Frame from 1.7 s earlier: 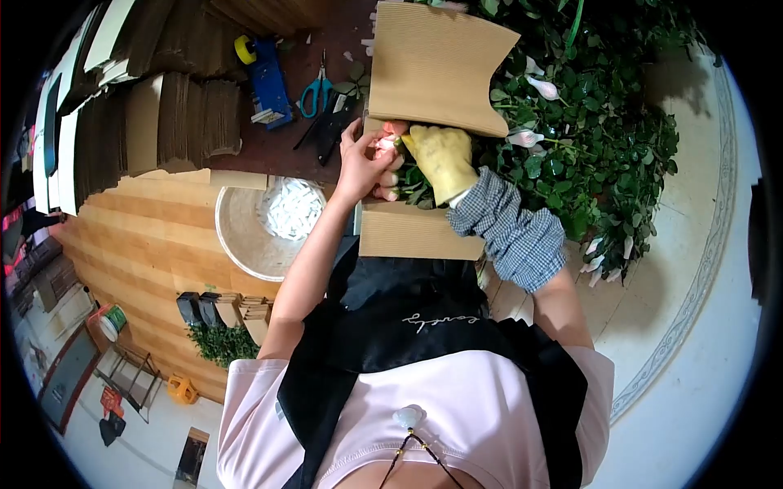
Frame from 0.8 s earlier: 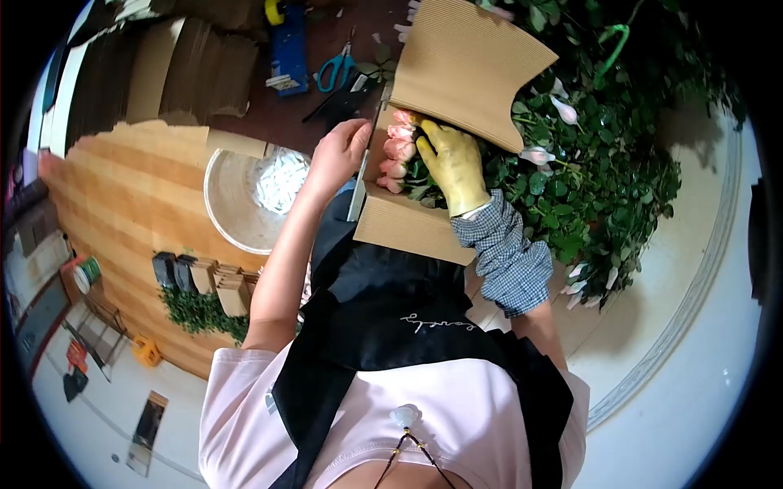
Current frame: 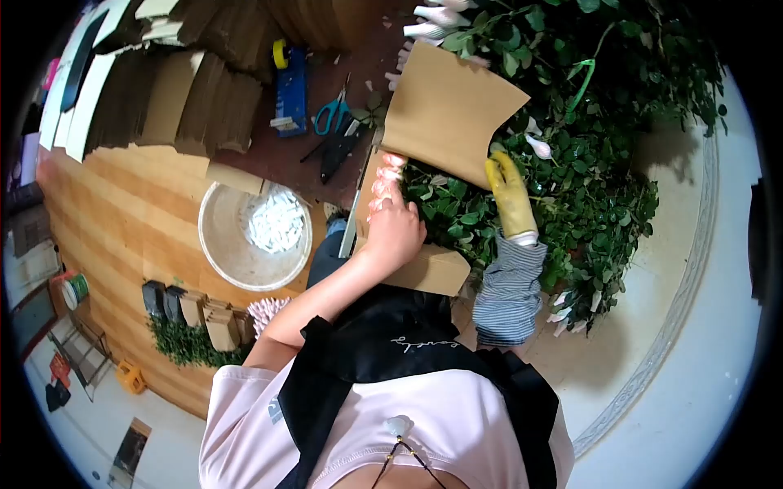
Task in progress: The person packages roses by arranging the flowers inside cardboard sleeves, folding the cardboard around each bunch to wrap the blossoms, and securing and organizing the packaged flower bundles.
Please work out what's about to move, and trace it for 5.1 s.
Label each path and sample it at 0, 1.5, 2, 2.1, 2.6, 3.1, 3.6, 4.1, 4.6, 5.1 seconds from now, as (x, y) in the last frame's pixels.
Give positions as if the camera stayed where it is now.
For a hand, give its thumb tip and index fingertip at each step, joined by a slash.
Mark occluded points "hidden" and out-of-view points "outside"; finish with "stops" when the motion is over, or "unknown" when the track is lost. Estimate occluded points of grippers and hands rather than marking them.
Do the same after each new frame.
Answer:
notched corrugated cardboard sheet: (450, 112) (399, 215) (427, 191) (429, 184) (430, 186) (444, 197) stops
small cardboard insert: hidden (290, 142) (382, 183) (385, 183) (377, 179) (398, 183) (400, 176) stops
long-stemmed pink rose: (530, 194) (530, 194) (530, 194) (530, 194) (530, 194) (530, 194) (534, 225) (675, 271) (434, 232) (426, 237)
left hand: (421, 225)/(402, 211) (253, 168)/(257, 154) (386, 197)/(371, 195) (391, 203)/(379, 198) (416, 250)/(411, 239) (405, 223)/(400, 214) (402, 229)/(408, 208) (410, 229)/(417, 207) (402, 226)/(404, 219) (385, 233)/(394, 220)
right hand: (489, 166)/(500, 150) (410, 221)/(411, 180) (406, 224)/(411, 181) (399, 224)/(403, 177) (394, 221)/(397, 177) (558, 215)/(563, 197) (596, 232)/(596, 218) (649, 274)/(654, 273) (469, 242)/(465, 236) (578, 246)/(588, 243)

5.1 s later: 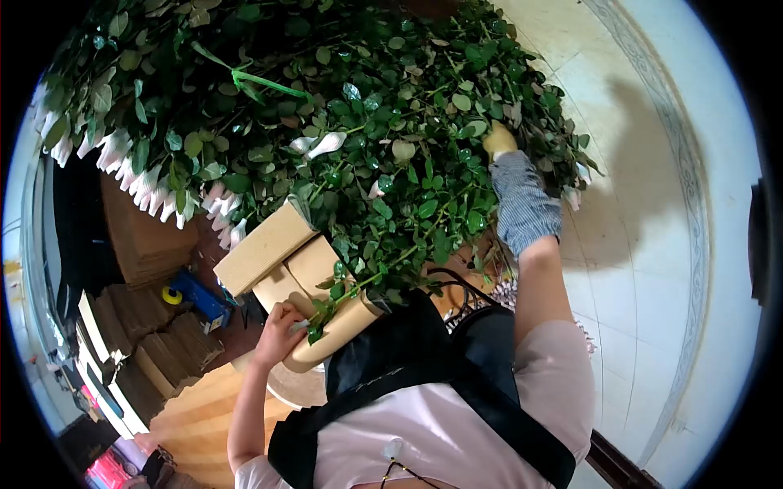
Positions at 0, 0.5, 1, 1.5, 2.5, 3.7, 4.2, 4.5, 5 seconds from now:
long-stemmed pink rose: (349, 293) (352, 292) (344, 302) (349, 296) (344, 287) (333, 304) stops
long-stemmed pink rose: hidden hidden hidden hidden (411, 145) (327, 286) stops
rose with white net cap: (332, 142) (332, 142) (332, 142) (332, 142) hidden (283, 187) (220, 177) (245, 203) (245, 203)
long-stemmed pink rose: hidden hidden hidden hidden hidden hidden hidden (319, 153) (333, 118)
left hand: (304, 331)/(299, 320) (304, 327)/(298, 314) (305, 325)/(297, 313) (306, 327)/(298, 314) (299, 324)/(289, 314) (302, 328)/(287, 302) stops
right hand: (489, 131)/(496, 115) (536, 133)/(558, 118) (544, 120)/(549, 116) (498, 75)/(500, 61) (424, 156)/(422, 146) (362, 129)/(362, 132) (321, 71)/(309, 58) (299, 93)/(300, 70) (380, 89)/(372, 82)

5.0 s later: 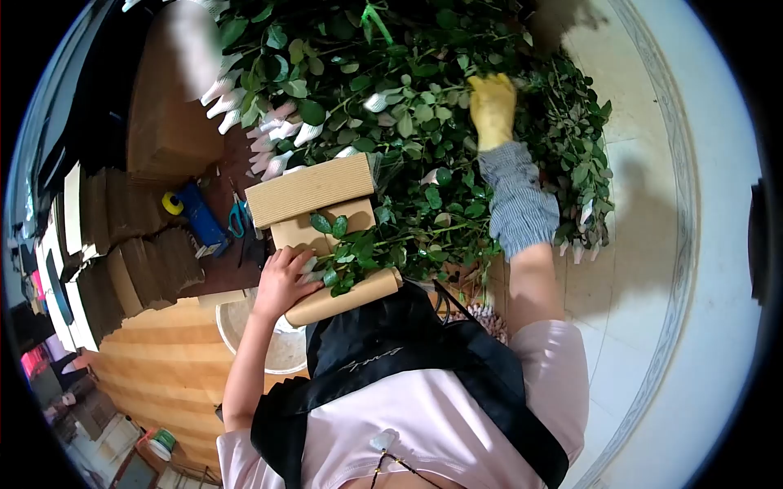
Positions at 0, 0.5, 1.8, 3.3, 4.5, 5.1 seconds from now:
long-stemmed pink rose: (422, 95) (394, 190) (345, 240) hidden hidden hidden
long-stemmed pink rose: hidden hidden (541, 142) (333, 210) (333, 221) (323, 218)
long-stemmed pink rose: hidden hidden hidden hidden (557, 113) (513, 85)
left hand: (316, 284)/(310, 254) (316, 283)/(306, 252) (311, 272)/(305, 256) (311, 272)/(298, 243) (316, 267)/(301, 240) (315, 267)/(300, 239)
right hand: (479, 93)/(474, 83) (463, 152)/(439, 141) (549, 133)/(548, 121) (365, 219)/(365, 218) (545, 94)/(536, 78) (531, 115)/(517, 77)

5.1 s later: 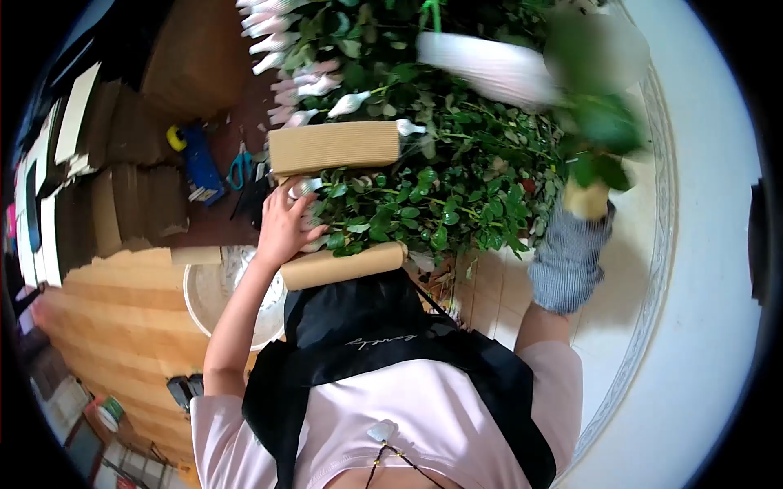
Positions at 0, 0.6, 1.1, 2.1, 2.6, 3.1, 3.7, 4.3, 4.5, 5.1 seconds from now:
long-stemmed pink rose: (343, 240) (343, 240) (324, 237) (309, 241) stops
long-stemmed pink rose: (336, 186) (336, 186) (336, 186) (336, 186) (336, 186) (336, 186) (336, 186) (329, 180) (314, 182) (314, 182)
long-stemmed pink rose: (557, 92) (338, 179) (318, 178) (318, 178) (318, 178) (318, 178) (332, 176) (345, 177) (338, 176) (334, 176)
left hand: (320, 227)/(312, 195) (319, 228)/(309, 200) (291, 241)/(288, 247) (239, 223)/(237, 228) (299, 207)/(291, 206) (297, 209)/(282, 207) (262, 211)/(261, 214) (247, 216)/(249, 217) (298, 211)/(293, 210) (213, 291)/(194, 293)
right hand: (566, 117)/(565, 86) (400, 195)/(398, 182) (349, 242)/(341, 227) (317, 225)/(317, 212) (335, 210)/(342, 205) (337, 206)/(342, 206) (344, 211)/(343, 191) (356, 192)/(358, 190) (349, 191)/(349, 187) (354, 201)/(348, 184)

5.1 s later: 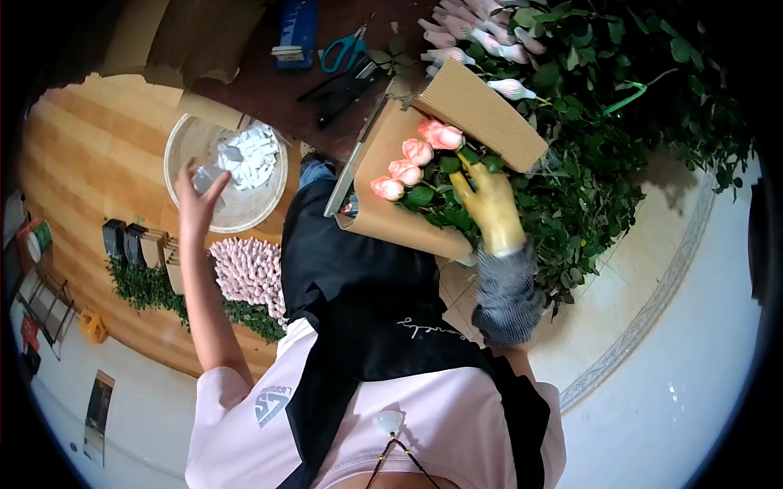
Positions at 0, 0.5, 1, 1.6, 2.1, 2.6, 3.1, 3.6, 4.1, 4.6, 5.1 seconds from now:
long-stemmed pink rose: (396, 192) (396, 192) (425, 200) (454, 204) (451, 208) (445, 212) (442, 211) (434, 209) (442, 209) (402, 194) hidden
left hand: (227, 174)/(197, 163) (360, 170)/(360, 172) (401, 205)/(412, 172) (432, 225)/(443, 209) (436, 218)/(438, 197) (427, 218)/(428, 200) (425, 209)/(430, 194) (369, 141)/(377, 115) (403, 203)/(419, 192) (407, 224)/(397, 207) (414, 221)/(402, 207)
right hand: (458, 178)/(462, 158) (411, 201)/(424, 198) (422, 214)/(419, 197) (442, 220)/(440, 206) (440, 226)/(437, 205) (436, 226)/(437, 211) (437, 223)/(437, 214) (435, 226)/(439, 219) (436, 225)/(440, 217) (415, 204)/(418, 198) (424, 179)/(432, 150)

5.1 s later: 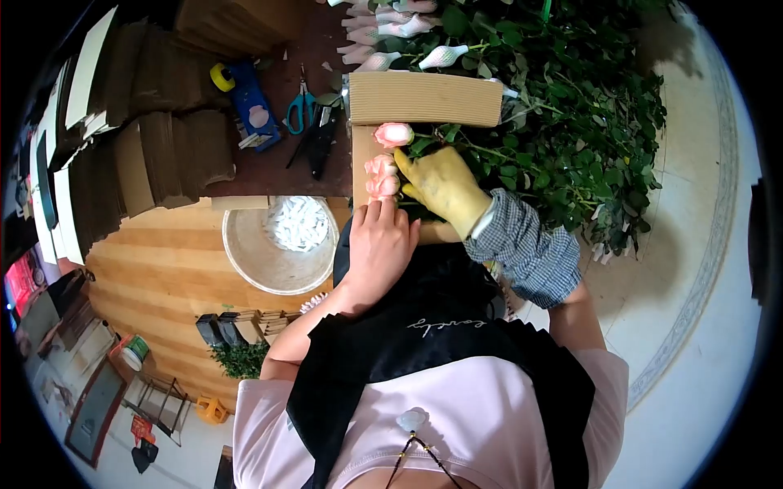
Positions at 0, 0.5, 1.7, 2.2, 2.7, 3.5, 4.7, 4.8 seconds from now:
brown cardboard wrapping sheet: (434, 232) (434, 232) (434, 232) (401, 209) (383, 184) (384, 189) (445, 171) (442, 173)
small cardboard insert: hidden hidden hidden hidden (138, 187) (283, 225) (383, 163) (384, 167)
left hand: (412, 223)/(396, 215) (394, 201)/(391, 186) (389, 157)/(371, 139) (372, 148)/(371, 138) (147, 176)/(114, 183) (253, 231)/(258, 232) (407, 229)/(395, 194) (407, 228)/(397, 202)
right hand: (410, 180)/(403, 152) (407, 163)/(414, 149) (448, 258)/(427, 240) (468, 263)/(438, 186) (419, 182)/(392, 137) (414, 183)/(396, 139) (497, 168)/(505, 138) (495, 175)/(500, 149)

